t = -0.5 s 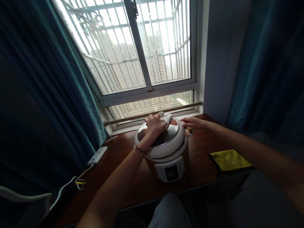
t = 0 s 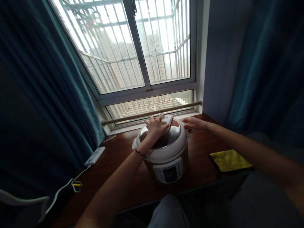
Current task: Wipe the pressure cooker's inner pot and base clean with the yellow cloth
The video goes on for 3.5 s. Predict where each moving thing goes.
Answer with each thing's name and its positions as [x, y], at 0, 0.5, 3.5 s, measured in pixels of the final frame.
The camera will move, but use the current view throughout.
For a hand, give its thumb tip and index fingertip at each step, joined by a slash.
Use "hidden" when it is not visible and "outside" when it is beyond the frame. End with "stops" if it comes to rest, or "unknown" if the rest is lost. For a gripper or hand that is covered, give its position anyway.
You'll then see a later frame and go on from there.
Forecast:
pressure cooker lid: [162, 137] [164, 139] [169, 130]
pressure cooker base with inner pot: [166, 162] [166, 162] [170, 152]
left hand: [168, 124]/[163, 120] [167, 126]/[165, 122] [144, 132]/[146, 136]

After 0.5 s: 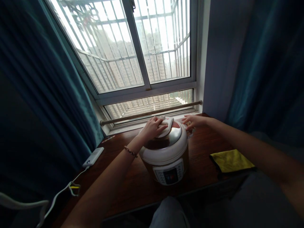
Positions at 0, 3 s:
pressure cooker lid: [164, 139] [169, 130]
pressure cooker base with inner pot: [167, 164] [170, 152]
left hand: [167, 126]/[165, 122] [143, 133]/[145, 137]

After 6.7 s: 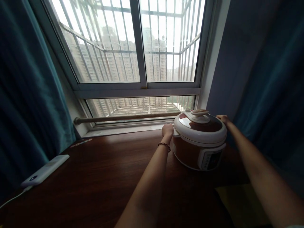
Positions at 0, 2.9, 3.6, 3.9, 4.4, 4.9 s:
pressure cooker lid: [199, 125] [213, 132] stops
pressure cooker base with inner pot: [198, 149] [209, 159] stops
left hand: [172, 125]/[170, 126] [122, 179]/[121, 191] [133, 183]/[137, 168] [134, 183]/[143, 177] [135, 183]/[143, 181] [135, 182]/[143, 181]

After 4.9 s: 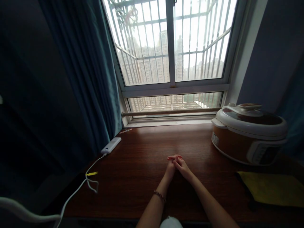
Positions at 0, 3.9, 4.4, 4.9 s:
right hand: [174, 161]/[169, 157] [189, 150]/[183, 152] [186, 150]/[180, 154] [183, 152]/[178, 155]

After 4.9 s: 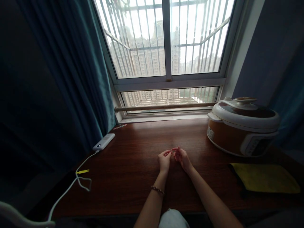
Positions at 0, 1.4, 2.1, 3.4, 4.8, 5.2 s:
left hand: [172, 152]/[171, 151] [172, 154]/[173, 155] [173, 155]/[174, 155] [173, 151]/[173, 158] [170, 152]/[171, 150] [172, 152]/[173, 151]

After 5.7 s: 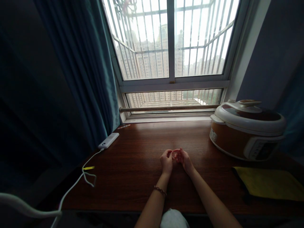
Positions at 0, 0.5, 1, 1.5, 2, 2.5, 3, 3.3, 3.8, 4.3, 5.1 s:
left hand: [173, 151]/[174, 152] [173, 152]/[175, 156] [169, 157]/[172, 151] [173, 155]/[174, 152] [175, 155]/[175, 153] [173, 155]/[176, 156] [174, 153]/[175, 156] [173, 153]/[175, 158] [174, 154]/[174, 160] [172, 152]/[175, 158] [173, 155]/[174, 150]

